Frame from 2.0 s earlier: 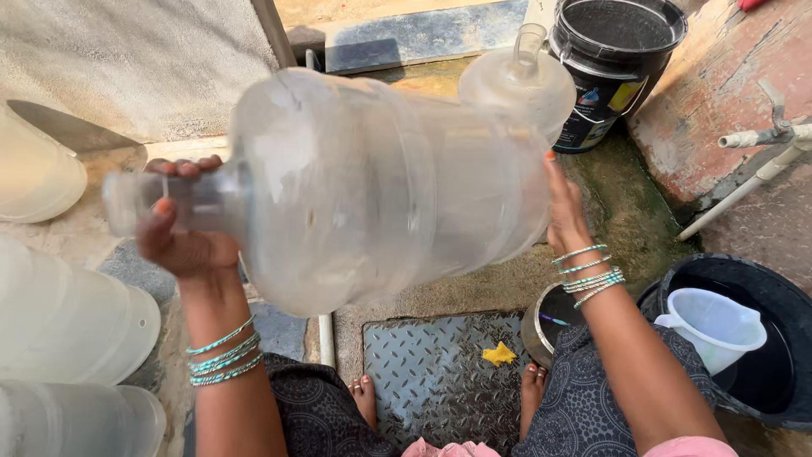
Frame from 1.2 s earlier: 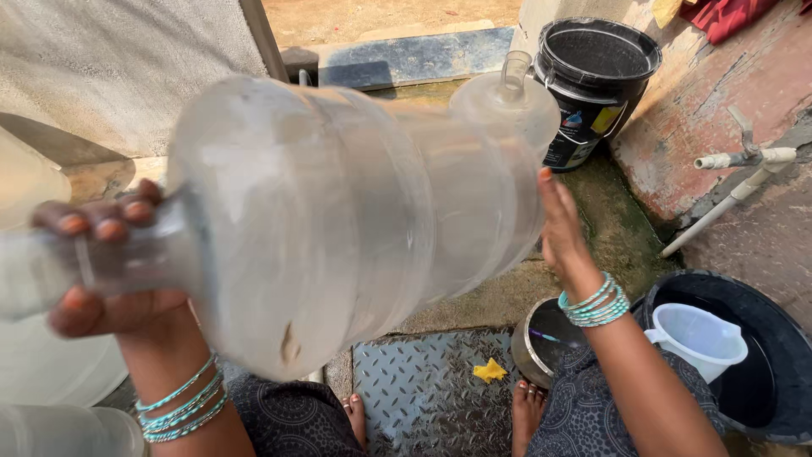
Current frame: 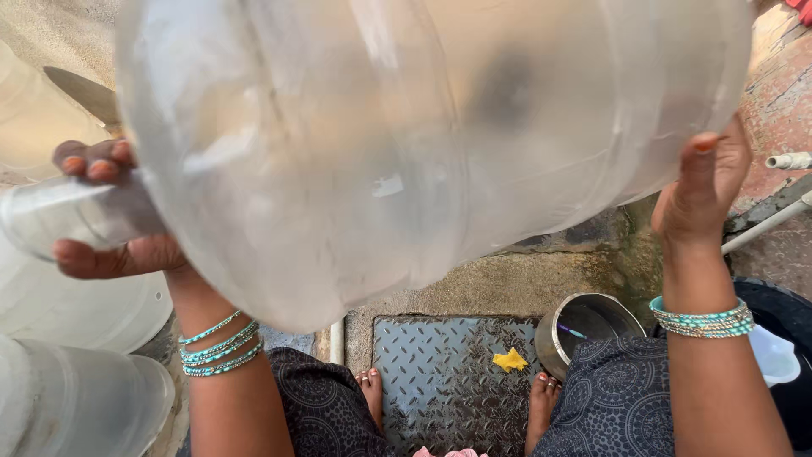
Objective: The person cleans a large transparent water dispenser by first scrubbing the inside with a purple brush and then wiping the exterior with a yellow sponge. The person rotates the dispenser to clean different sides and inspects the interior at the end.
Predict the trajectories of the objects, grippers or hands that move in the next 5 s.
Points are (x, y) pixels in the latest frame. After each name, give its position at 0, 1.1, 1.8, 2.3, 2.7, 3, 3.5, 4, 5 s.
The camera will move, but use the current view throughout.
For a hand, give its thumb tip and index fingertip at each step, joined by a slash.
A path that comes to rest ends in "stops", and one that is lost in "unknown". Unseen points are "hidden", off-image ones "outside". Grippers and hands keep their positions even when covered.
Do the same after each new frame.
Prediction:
large transparent water jug: (406, 133) (401, 193) (412, 158) (429, 215) (413, 157) (410, 173) (389, 183) (387, 189) (486, 110)
left hand: (87, 227)/(116, 172) (233, 133)/(233, 125) (195, 159)/(201, 136) (249, 147)/(251, 149) (132, 219)/(142, 171) (200, 134)/(222, 115) (146, 189)/(149, 159) (145, 185)/(158, 151) (221, 148)/(249, 141)
right hand: (698, 155)/(675, 120) (545, 154)/(537, 163) (612, 138)/(596, 146) (574, 164)/(571, 190) (725, 130)/(673, 115) (647, 132)/(587, 120) (705, 158)/(698, 98) (688, 139)/(667, 122) (684, 187)/(751, 93)

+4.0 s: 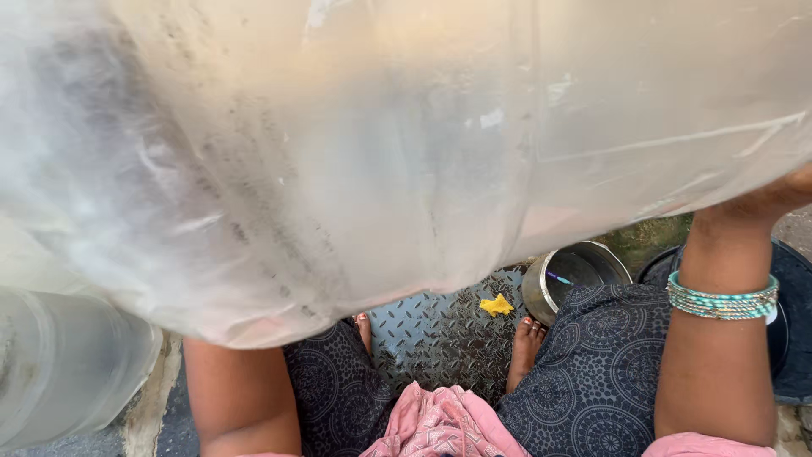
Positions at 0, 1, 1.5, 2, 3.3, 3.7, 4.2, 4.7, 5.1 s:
large transparent water jug: (387, 140) (495, 58) (459, 144) (505, 77) (462, 197) (497, 97) (457, 203) (485, 96) (450, 182)
left hand: (128, 122)/(141, 86) (212, 94)/(241, 89) (277, 128)/(281, 151) (214, 73)/(214, 78) (297, 153)/(291, 183) (192, 80)/(196, 90) (303, 158)/(293, 191) (192, 74)/(189, 78) (285, 145)/(287, 177)
right hand: (707, 97)/(686, 80) (700, 145)/(783, 44) (605, 103)/(619, 113) (704, 119)/(677, 82) (584, 134)/(591, 162) (753, 125)/(739, 70) (578, 147)/(593, 175) (735, 119)/(706, 72) (579, 129)/(582, 154)

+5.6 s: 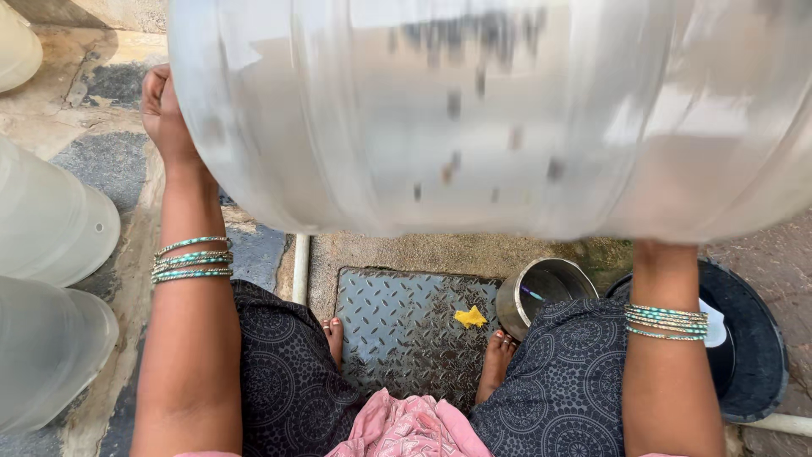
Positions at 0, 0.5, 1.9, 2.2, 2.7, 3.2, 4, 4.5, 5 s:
large transparent water jug: (488, 112) (452, 187) (302, 158) (314, 145) (455, 109) (479, 128) (474, 167) (512, 99) (532, 84)
left hand: (178, 63)/(176, 78) (274, 121)/(279, 163) (298, 46)/(299, 44) (235, 40)/(235, 35) (161, 73)/(184, 69) (273, 115)/(271, 118) (288, 132)/(295, 152) (254, 103)/(279, 118) (232, 90)/(234, 74)
right hand: (719, 144)/(671, 118) (601, 157)/(593, 170) outside/(460, 407) outside (691, 153)/(651, 124) (644, 154)/(649, 143) (632, 153)/(627, 168) (707, 142)/(668, 136) (743, 186)/(736, 153)

